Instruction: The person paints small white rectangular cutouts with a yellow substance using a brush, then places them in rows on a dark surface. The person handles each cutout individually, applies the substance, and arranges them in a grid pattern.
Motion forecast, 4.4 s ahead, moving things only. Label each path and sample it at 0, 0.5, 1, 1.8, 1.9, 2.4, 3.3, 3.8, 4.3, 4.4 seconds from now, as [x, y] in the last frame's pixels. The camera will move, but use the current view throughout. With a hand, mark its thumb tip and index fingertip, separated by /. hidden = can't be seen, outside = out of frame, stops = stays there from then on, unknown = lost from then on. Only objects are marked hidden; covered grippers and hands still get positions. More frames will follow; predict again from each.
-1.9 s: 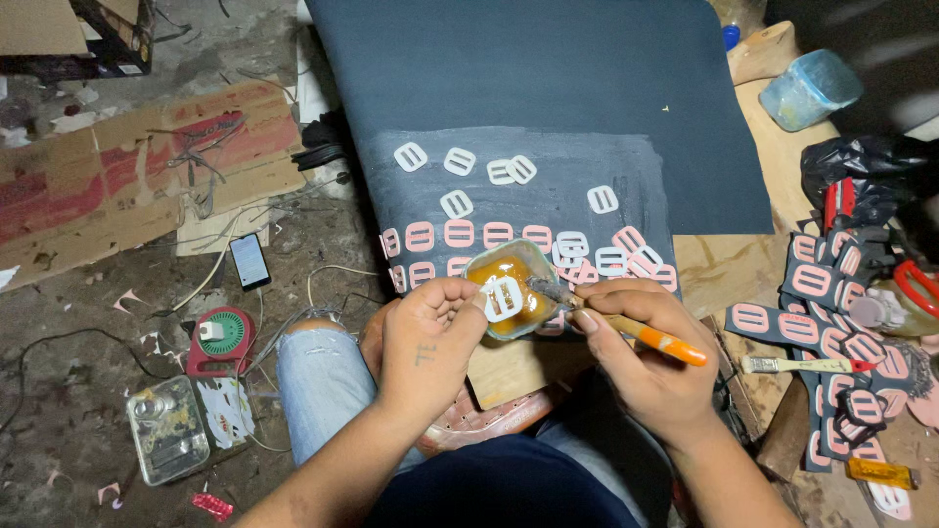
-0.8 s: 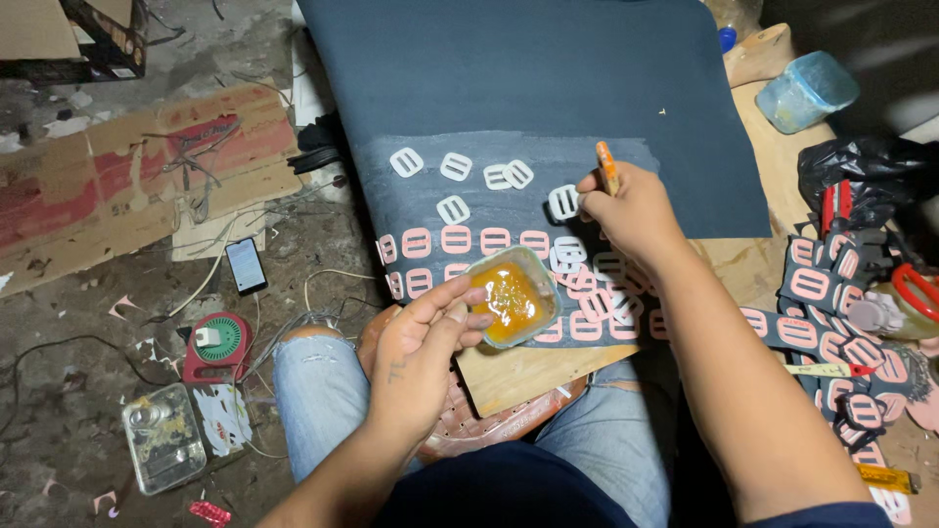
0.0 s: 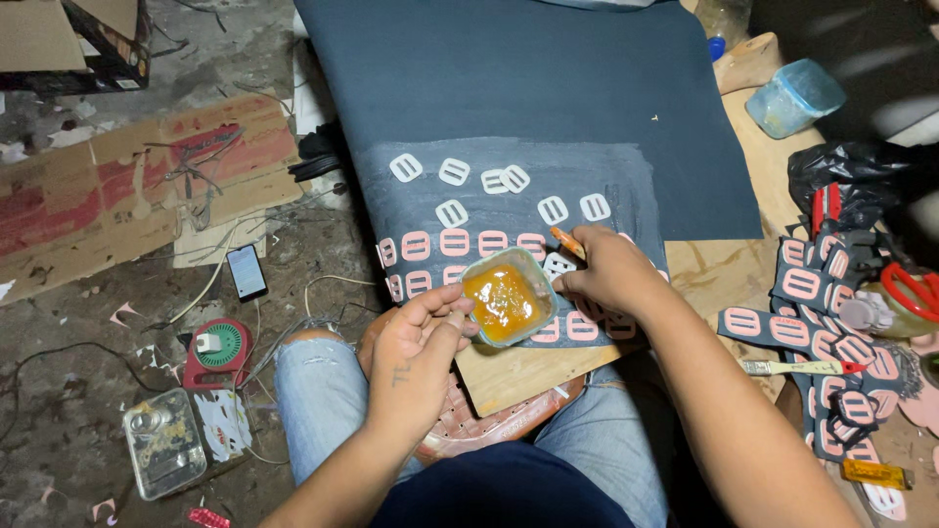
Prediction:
orange-handled brush: [569, 243] [606, 277] [598, 299] [541, 288] [528, 303] [544, 282] [579, 320] [572, 348] [573, 347] [579, 330]
white slotted cutout: [558, 267] [543, 310] [528, 326] [442, 305] [446, 305] [455, 303] [487, 310] [490, 306] [486, 309] [495, 312]
white slotted cutout: hidden hidden [508, 319] hidden hidden hidden hidden hidden [478, 305] [478, 304]
left hand: [456, 320]/[462, 294] [526, 356]/[536, 316] [496, 348]/[494, 292] [435, 319]/[432, 280] [437, 324]/[436, 282] [449, 324]/[445, 283] [490, 330]/[486, 293] [481, 333]/[483, 291] [470, 313]/[467, 289] [479, 321]/[475, 296]
right hand: [558, 282]/[572, 250] [564, 305]/[570, 303] [543, 327]/[538, 322] [535, 307]/[530, 284] [533, 323]/[512, 295] [534, 304]/[530, 283] [551, 329]/[551, 313] [537, 353]/[533, 334] [541, 361]/[543, 343] [542, 340]/[547, 315]

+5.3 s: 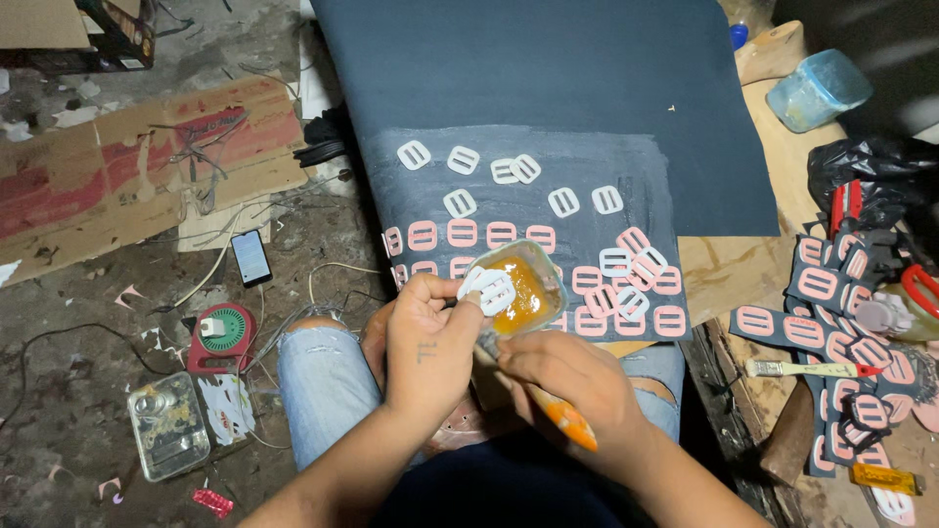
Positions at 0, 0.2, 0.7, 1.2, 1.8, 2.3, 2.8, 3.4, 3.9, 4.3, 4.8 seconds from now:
orange-handled brush: [540, 396] [581, 366] [622, 319] [607, 302] [575, 279] [581, 335] [582, 321] [582, 310] [703, 189] [715, 203] [741, 211]
white slotted cutout: [496, 293] [496, 297] [510, 321] [485, 310] [485, 312] [492, 318] [502, 321] [519, 318] [656, 207] [692, 209] [697, 221]
white slotted cutout: [486, 289] [484, 293] [500, 314] [474, 303] [476, 307] [484, 311] [491, 315] [499, 320] [498, 315] [481, 307] [478, 308]
white slotted cutout: [472, 283] [471, 286] [489, 305] [462, 296] [466, 300] [475, 304] [485, 308] [488, 308] [484, 304] [464, 297] [459, 299]
left hand: [476, 298]/[466, 287] [471, 299]/[461, 289] [488, 317]/[481, 305] [460, 309]/[454, 302] [459, 312]/[460, 307] [478, 318]/[471, 302] [488, 322]/[482, 307] [492, 319]/[481, 306] [478, 320]/[480, 295] [458, 316]/[461, 291] [455, 314]/[457, 292]
right hand: [508, 387]/[509, 362] [534, 366]/[540, 353] [580, 322]/[585, 306] [576, 308]/[577, 284] [561, 290]/[560, 269] [557, 343]/[564, 327] [555, 336]/[560, 314] [553, 334]/[544, 317] [680, 207]/[679, 203] [700, 221]/[722, 210] [717, 236]/[751, 220]

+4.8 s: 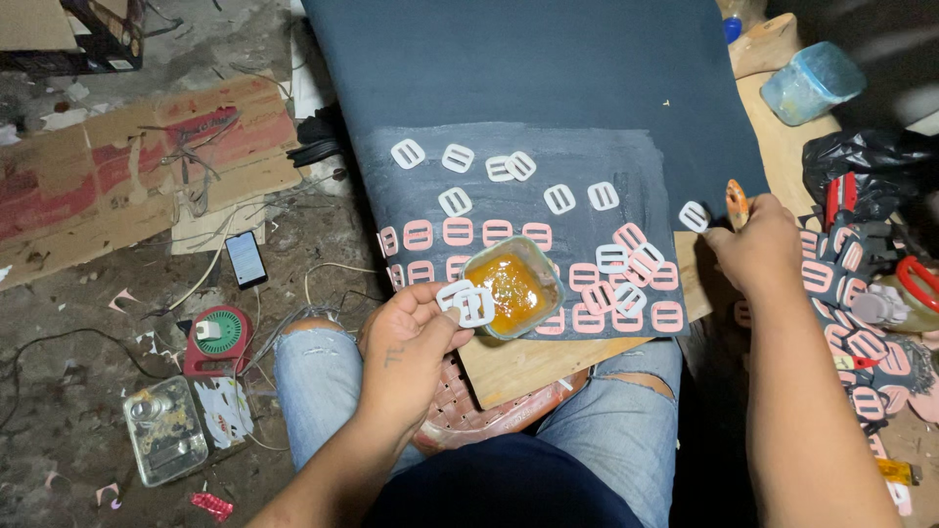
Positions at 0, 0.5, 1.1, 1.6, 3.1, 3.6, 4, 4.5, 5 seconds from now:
orange-handled brush: [737, 205] [606, 273] [551, 321] [619, 317] [577, 361] [567, 371] [596, 316] [700, 183] [646, 300]
white slotted cutout: [475, 307] [489, 327] [494, 340] [477, 314] [501, 306] [496, 302] [529, 325] [659, 204] [660, 205]
white slotted cutout: [456, 298] [475, 310] [480, 321] [458, 301] [486, 298] [473, 283] [501, 307] [495, 308] [503, 303]
left hand: [452, 313]/[454, 291] [471, 318]/[476, 280] [472, 334]/[479, 290] [455, 317]/[452, 298] [485, 324]/[477, 298] [471, 304]/[460, 281] [503, 323]/[493, 304] [479, 322]/[484, 294] [491, 320]/[492, 299]
right hand: [713, 230]/[747, 214] [601, 283]/[595, 273] [535, 333]/[541, 320] [596, 326]/[603, 303] [549, 362]/[559, 343] [542, 378]/[551, 363] [551, 337]/[554, 318] [685, 203]/[686, 191] [612, 306]/[606, 285]

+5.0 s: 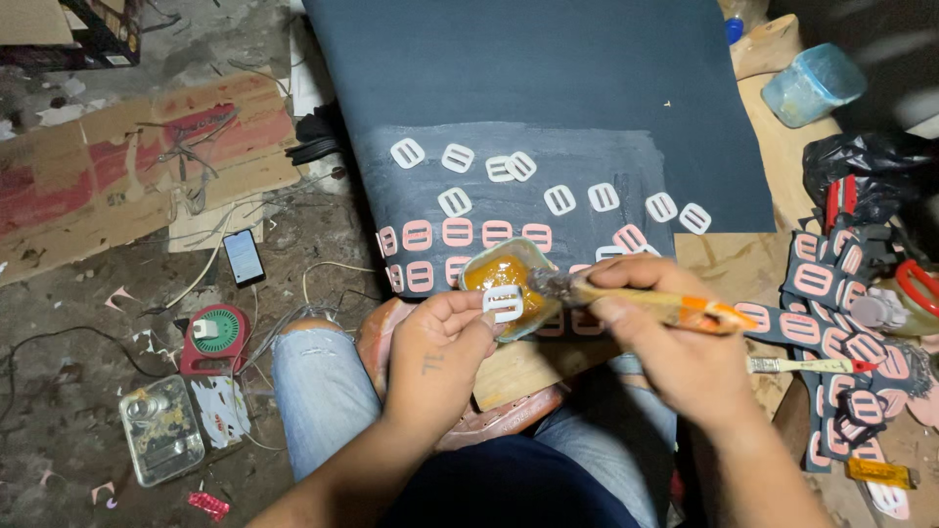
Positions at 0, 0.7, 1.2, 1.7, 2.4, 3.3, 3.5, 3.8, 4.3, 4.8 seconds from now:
orange-handled brush: [646, 302] [575, 360] [587, 337] [566, 388] [622, 325] [762, 247] [769, 257] [806, 268] [647, 289] [599, 343]
white slotted cutout: [502, 304] [501, 295] [497, 304] [494, 293] [548, 330] [732, 270] [734, 278] stops
white slotted cutout: [628, 301] [628, 301] [628, 301] [628, 301] [628, 301] [628, 301] [628, 301] [628, 301] [626, 305] [530, 354]
left hand: [489, 320]/[490, 299] [483, 320]/[486, 295] [481, 316]/[484, 298] [473, 310]/[477, 294] [502, 346]/[522, 323] [472, 328]/[482, 308] [467, 329]/[477, 309] [468, 329]/[477, 310] [464, 330]/[474, 310] [514, 357]/[530, 340]
right hand: [612, 308]/[605, 287] [543, 360]/[538, 342] [554, 332]/[558, 315] [527, 383]/[533, 364] [580, 337]/[577, 326] [753, 269]/[769, 249] [760, 287]/[774, 266] [779, 278]/[806, 277] [620, 312]/[653, 299] [561, 345]/[565, 338]

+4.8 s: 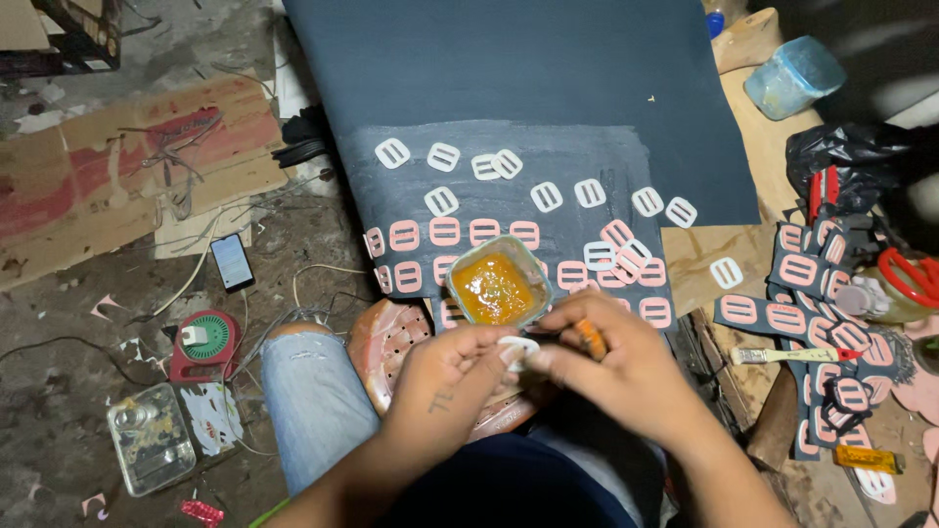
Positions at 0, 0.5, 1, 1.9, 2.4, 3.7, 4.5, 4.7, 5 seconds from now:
orange-handled brush: [590, 339] [594, 282] [526, 242] [540, 326] [598, 359] [560, 395] [561, 387] [685, 341] [750, 268]
clear tub of yellow glue: [499, 285] [507, 292] [512, 314] stops
white slotted cutout: [518, 352] [444, 313] [477, 388] [459, 333] [487, 324] [492, 320] [483, 299] [434, 252] [447, 261]
left hand: [506, 355]/[521, 338] [443, 300]/[450, 299] [480, 366]/[492, 370] [453, 336]/[458, 322] [476, 331]/[492, 315] [479, 326]/[487, 302] [460, 306]/[469, 284] [418, 254]/[425, 239] [425, 259]/[430, 245]
right hand: [552, 342]/[556, 335] [570, 299]/[557, 291] [522, 263]/[521, 245] [536, 343]/[534, 319] [570, 368]/[577, 344] [525, 390]/[533, 375] [538, 389]/[545, 369] [657, 322]/[652, 315] [720, 280]/[717, 256]

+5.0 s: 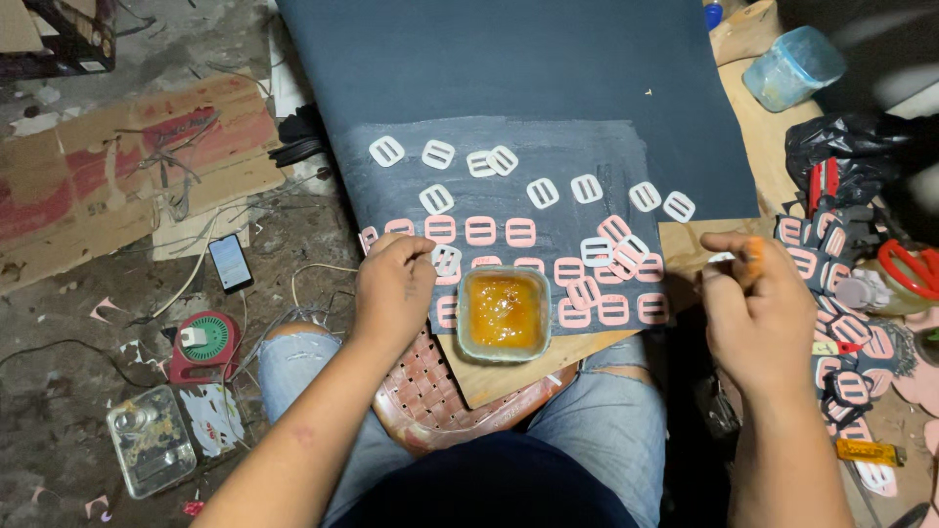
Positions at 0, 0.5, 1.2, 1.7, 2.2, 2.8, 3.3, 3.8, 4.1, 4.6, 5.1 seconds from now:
orange-handled brush: [750, 263] [639, 259] [569, 392] [536, 319] [612, 316] [594, 338] [567, 374] [580, 357] [612, 335] [661, 268] [620, 259]
white slotted cutout: [443, 260] [436, 242] stops
white slotted cutout: [629, 252] [627, 253] [517, 338] [460, 311] [466, 314] [489, 319] [486, 314] [479, 307] [469, 312] [437, 284] [430, 273]
left hand: [422, 258]/[428, 243] [424, 258]/[408, 250] [509, 339]/[523, 309] [442, 320]/[446, 293] [452, 323]/[461, 304] [478, 332]/[493, 312] [469, 325]/[476, 303] [462, 319]/[472, 298] [446, 320]/[456, 299] [423, 294]/[421, 275] [419, 290]/[408, 289]
right hand: [719, 275]/[716, 251] [618, 273]/[642, 257] [540, 378]/[533, 359] [546, 337]/[525, 307] [583, 327]/[579, 303] [573, 348]/[579, 322] [538, 377]/[548, 364] [552, 355]/[564, 338] [582, 332]/[594, 320] [659, 283]/[652, 255] [605, 271]/[623, 249]

